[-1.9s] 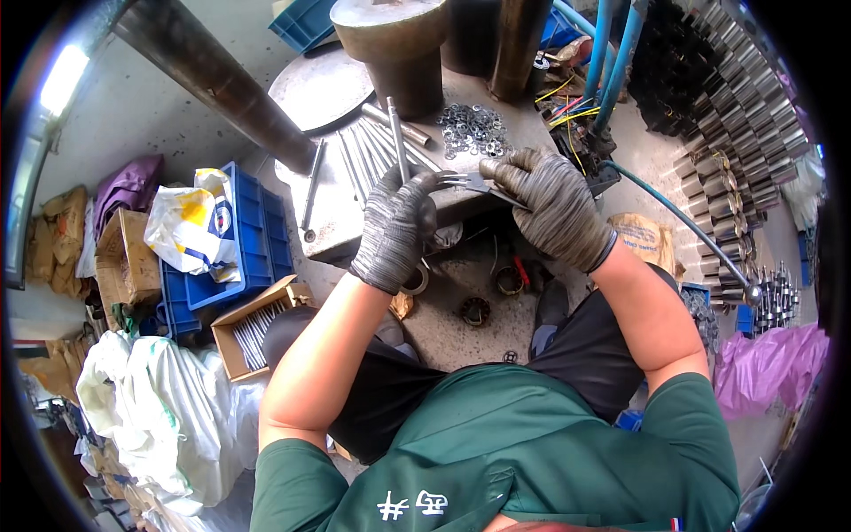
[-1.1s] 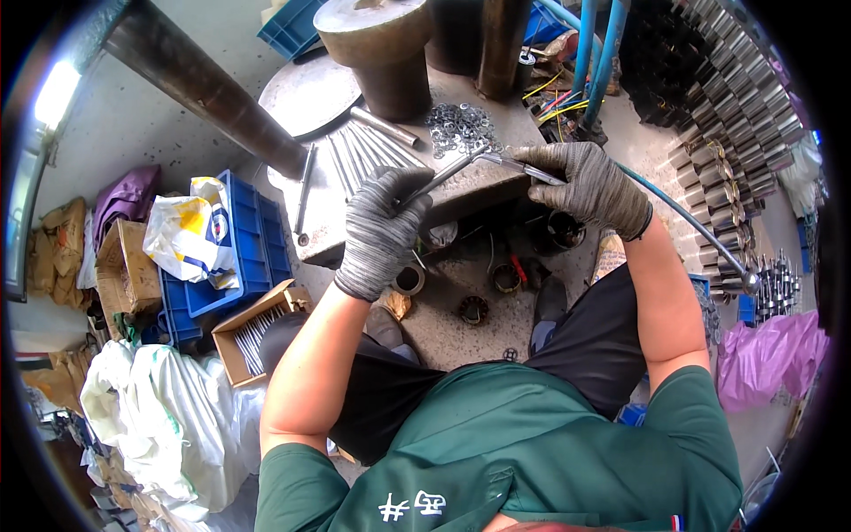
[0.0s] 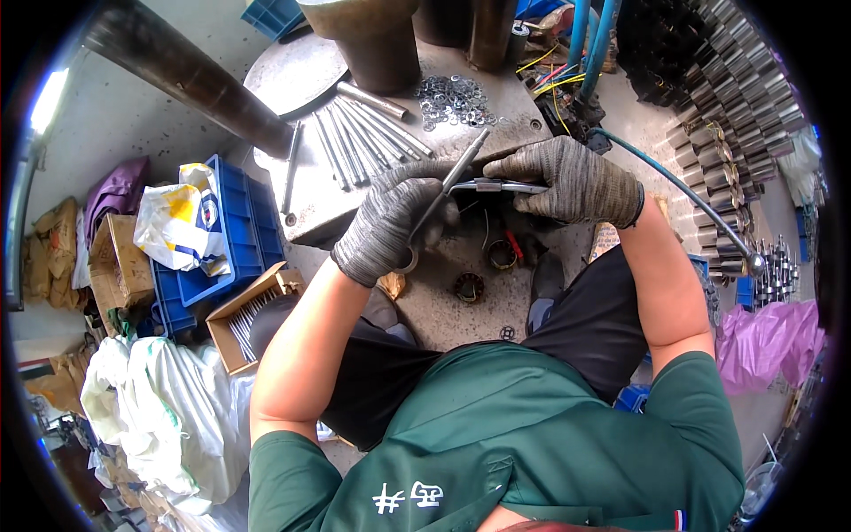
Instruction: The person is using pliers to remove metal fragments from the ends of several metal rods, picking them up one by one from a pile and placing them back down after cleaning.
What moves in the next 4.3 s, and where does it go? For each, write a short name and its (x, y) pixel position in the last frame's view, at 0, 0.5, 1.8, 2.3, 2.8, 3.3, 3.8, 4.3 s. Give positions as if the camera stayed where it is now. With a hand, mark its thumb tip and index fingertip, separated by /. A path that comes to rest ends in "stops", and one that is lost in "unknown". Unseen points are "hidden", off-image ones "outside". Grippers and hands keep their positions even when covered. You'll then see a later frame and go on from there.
metal pliers: (495, 185) (499, 179) (523, 131) (505, 146) (501, 139) (476, 146) (452, 160) (449, 159)
steel rod: (449, 181) (454, 175) (302, 137) (296, 138) (294, 167) stops
steel rod: hidden hidden hidden hidden (378, 127) (400, 123) (367, 125) (362, 130)
left hand: (437, 182)/(453, 172) (437, 174)/(458, 169) (332, 165)/(321, 146) (306, 157)/(296, 135) (399, 163)/(402, 147) (423, 153)/(421, 153) (398, 147)/(397, 149) (396, 148)/(391, 147)
right hand: (525, 205)/(489, 169) (525, 204)/(489, 158) (536, 146)/(527, 124) (522, 149)/(522, 137) (483, 168)/(494, 155) (478, 189)/(461, 134) (490, 186)/(456, 139) (488, 184)/(456, 138)

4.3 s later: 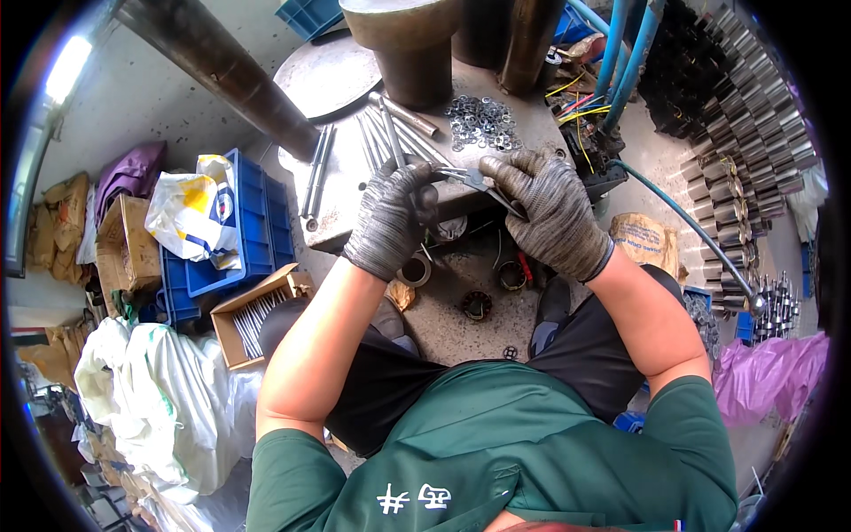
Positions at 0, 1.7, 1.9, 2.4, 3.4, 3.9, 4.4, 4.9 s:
metal pliers: (479, 182) (546, 156) (536, 164) (514, 202) (518, 187) (506, 190) (477, 200) (541, 147)
steel rod: (395, 144) (441, 149) (456, 159) (477, 183) (432, 153) (406, 138) (397, 151) (444, 150)
left hand: (427, 165)/(421, 164) (423, 172)/(434, 166) (436, 184)/(436, 169) (444, 192)/(459, 186) (408, 169)/(438, 142) (401, 161)/(419, 135) (410, 178)/(418, 144) (468, 188)/(464, 175)
right hand: (513, 210)/(488, 163) (540, 173)/(528, 133) (547, 184)/(532, 144) (529, 221)/(503, 186) (527, 216)/(508, 185) (520, 195)/(508, 166) (495, 199)/(491, 179) (508, 186)/(510, 171)

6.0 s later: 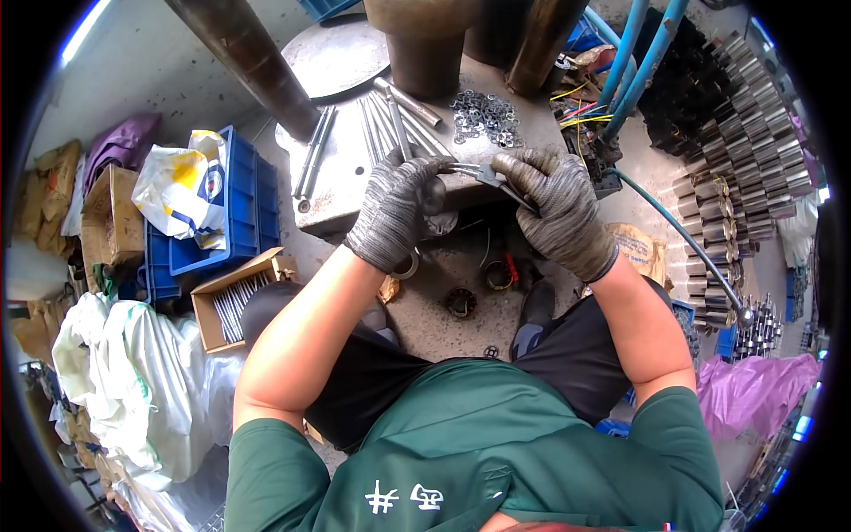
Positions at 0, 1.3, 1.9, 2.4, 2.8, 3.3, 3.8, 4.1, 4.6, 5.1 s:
metal pliers: (491, 177) (552, 160) (516, 206) (511, 204) (529, 170) (558, 161) (523, 166) (533, 147) (536, 110) (529, 112)
steel rod: (402, 137) (457, 148) (477, 189) (468, 193) (345, 113) (339, 117) hidden hidden hidden hidden
left hand: (434, 159)/(436, 162) (439, 174)/(446, 151) (460, 193)/(473, 179) (451, 177)/(477, 185) (356, 150)/(362, 112) (346, 144)/(343, 128) (361, 152)/(354, 126) (359, 156)/(352, 120) (359, 156)/(354, 117) (346, 113)/(351, 95)
right hand: (529, 200)/(499, 159) (549, 184)/(540, 143) (536, 227)/(509, 190) (530, 235)/(503, 186) (538, 211)/(515, 172) (549, 187)/(540, 157) (535, 174)/(530, 159) (526, 159)/(535, 142) (527, 126)/(537, 115) (522, 126)/(530, 117)

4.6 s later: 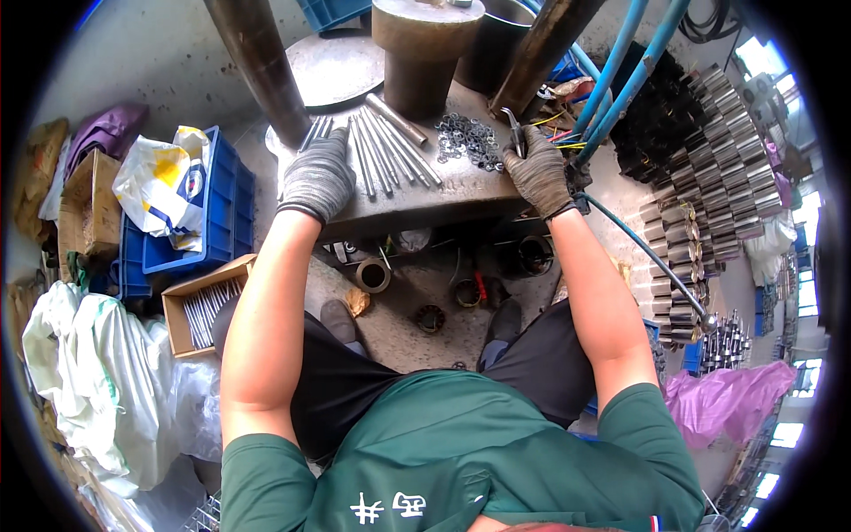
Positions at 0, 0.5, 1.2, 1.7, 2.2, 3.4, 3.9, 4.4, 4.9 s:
metal pliers: (516, 136) (510, 138) (524, 130) (527, 138) (524, 153) (475, 192) (472, 195) (517, 176) (528, 202)
steel rod: hidden (336, 115) (401, 130) (454, 140) (475, 151) (398, 166) (405, 166) (444, 164) (458, 188)
left hand: (346, 167)/(345, 129) (341, 123)/(346, 107) (408, 135)/(419, 132) (479, 178)/(468, 162) (490, 192)/(483, 172) (419, 170)/(422, 180) (427, 175)/(421, 180) (426, 184)/(439, 189) (432, 203)/(439, 191)
right hand: (506, 150)/(516, 140) (502, 151)/(510, 142) (516, 146)/(521, 135) (502, 161)/(507, 144) (500, 181)/(504, 164) (502, 211)/(482, 172) (491, 208)/(479, 178) (517, 197)/(510, 157) (532, 229)/(511, 185)

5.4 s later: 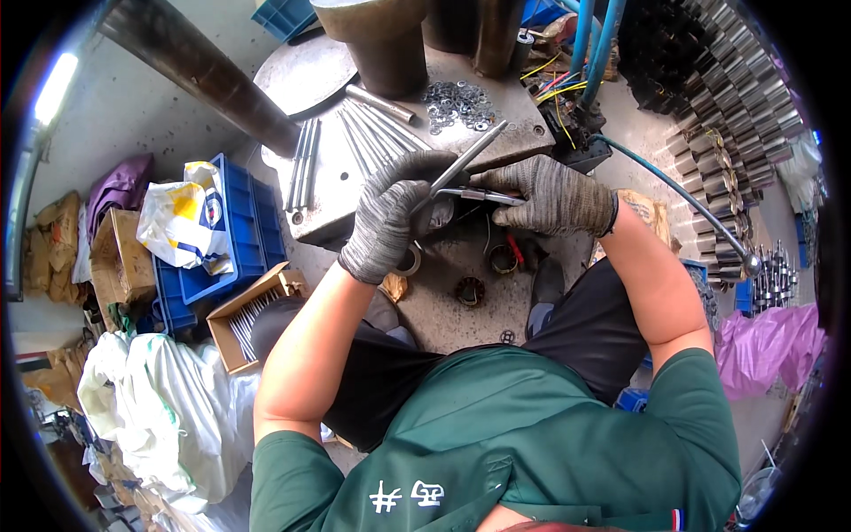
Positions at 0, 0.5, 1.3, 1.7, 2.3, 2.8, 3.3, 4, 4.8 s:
metal pliers: (484, 196) (484, 193) (519, 142) (516, 151) (515, 128) (505, 140) (483, 142) (468, 165) (501, 139)
steel rod: (460, 165) (455, 160) (389, 123) (401, 137) (448, 146) (456, 143) (422, 133) (387, 133) (420, 127)
left hand: (425, 185)/(448, 161) (419, 180)/(446, 154) (390, 151)/(396, 128) (410, 162)/(416, 135) (474, 182)/(469, 173) (475, 177)/(474, 169) (440, 154)/(450, 166) (418, 149)/(421, 156) (415, 151)/(428, 144)
right hand: (501, 218)/(468, 182) (498, 218)/(465, 177) (533, 152)/(526, 133) (523, 159)/(522, 142) (486, 168)/(487, 157) (487, 170)/(481, 159) (490, 191)/(473, 155) (514, 181)/(473, 147) (516, 160)/(500, 127)

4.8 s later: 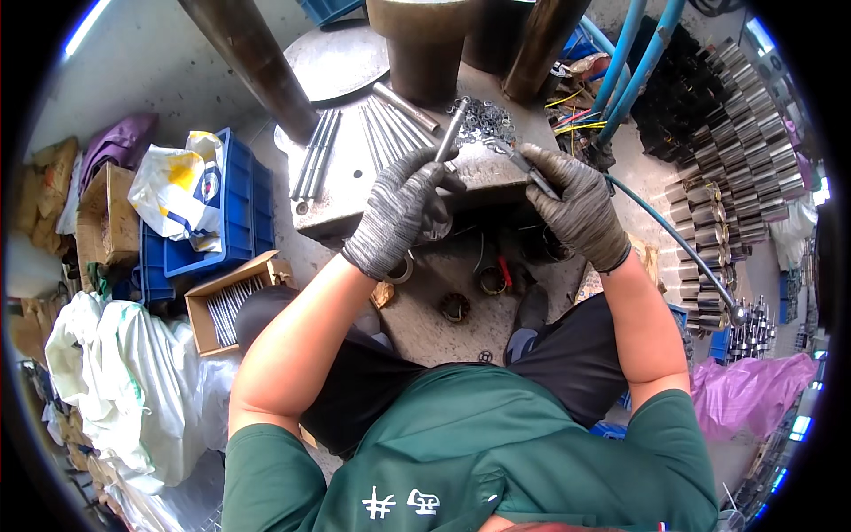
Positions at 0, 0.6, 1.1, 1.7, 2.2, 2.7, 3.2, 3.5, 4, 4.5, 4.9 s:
metal pliers: (524, 166) (535, 193) (507, 217) (516, 202) (539, 160) (524, 168) (516, 184) (542, 156) (510, 151) (523, 153) (537, 138)
steel rod: (448, 140) (472, 183) (474, 200) (417, 156) (342, 124) hidden hidden hidden (348, 150) stops
steel rod: hidden hidden hidden hidden hidden (354, 136) (337, 128) (368, 142) (467, 132) (469, 143) (397, 111)
left hand: (440, 162)/(452, 157) (446, 200)/(458, 176) (458, 203)/(472, 196) (415, 175)/(418, 142) (340, 157)/(336, 143) (364, 158)/(355, 143) (328, 142)/(327, 118) (379, 158)/(387, 135) (470, 168)/(468, 163) (450, 165)/(443, 156) (424, 154)/(428, 148)
right hand: (535, 189)/(525, 154) (546, 217)/(528, 177) (527, 240)/(502, 200) (523, 241)/(499, 201) (535, 192)/(524, 171) (533, 179)/(528, 156) (523, 188)/(523, 177) (516, 172)/(520, 167) (485, 162)/(489, 155) (498, 167)/(499, 163) (522, 149)/(529, 145)

